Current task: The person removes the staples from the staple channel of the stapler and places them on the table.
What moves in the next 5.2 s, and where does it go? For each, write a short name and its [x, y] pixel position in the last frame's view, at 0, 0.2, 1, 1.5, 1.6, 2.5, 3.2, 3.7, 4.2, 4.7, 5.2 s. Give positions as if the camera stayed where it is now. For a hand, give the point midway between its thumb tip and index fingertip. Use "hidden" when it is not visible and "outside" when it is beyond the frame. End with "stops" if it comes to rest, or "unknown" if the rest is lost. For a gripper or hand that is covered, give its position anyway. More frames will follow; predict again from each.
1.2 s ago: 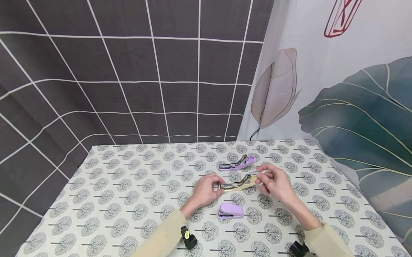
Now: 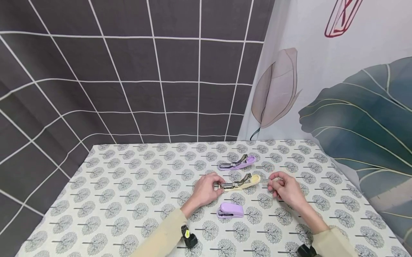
left hand: [227, 189] [227, 189] [227, 189] [227, 189] [227, 189] [228, 188] [219, 189] [226, 212] [226, 217] stops
right hand: [273, 182] [273, 183] [270, 187] [270, 188] [270, 188] [272, 188] [245, 203] [227, 210] [226, 209] [232, 206] [241, 207]

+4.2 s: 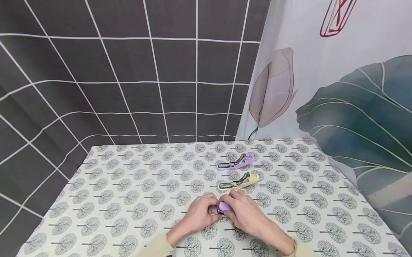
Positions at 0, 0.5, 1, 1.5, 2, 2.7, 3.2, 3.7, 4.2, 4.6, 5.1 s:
purple stapler: [225, 208] [228, 208] [232, 208] [235, 209] [237, 209] [238, 209] [232, 211] [242, 206] stops
right hand: [224, 209] [231, 205] [240, 205] [247, 206] [254, 208] [258, 208] [242, 213] [230, 216] stops

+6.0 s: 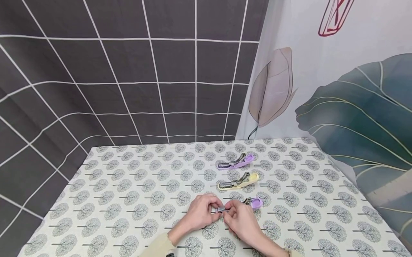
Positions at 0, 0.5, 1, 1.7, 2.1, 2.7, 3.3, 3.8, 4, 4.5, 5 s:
purple stapler: [245, 203] [246, 203] [247, 203] [227, 212] [234, 210] [239, 208] stops
strip of staples: [222, 209] [221, 209] [222, 207] [228, 199] [239, 196] [255, 193] [268, 197] [272, 201] [271, 204] [270, 208] [269, 210]
right hand: [227, 213] [227, 210] [227, 210] [232, 205] [243, 199] [261, 195] [275, 197] [278, 203] [278, 206] [275, 212] [275, 214]

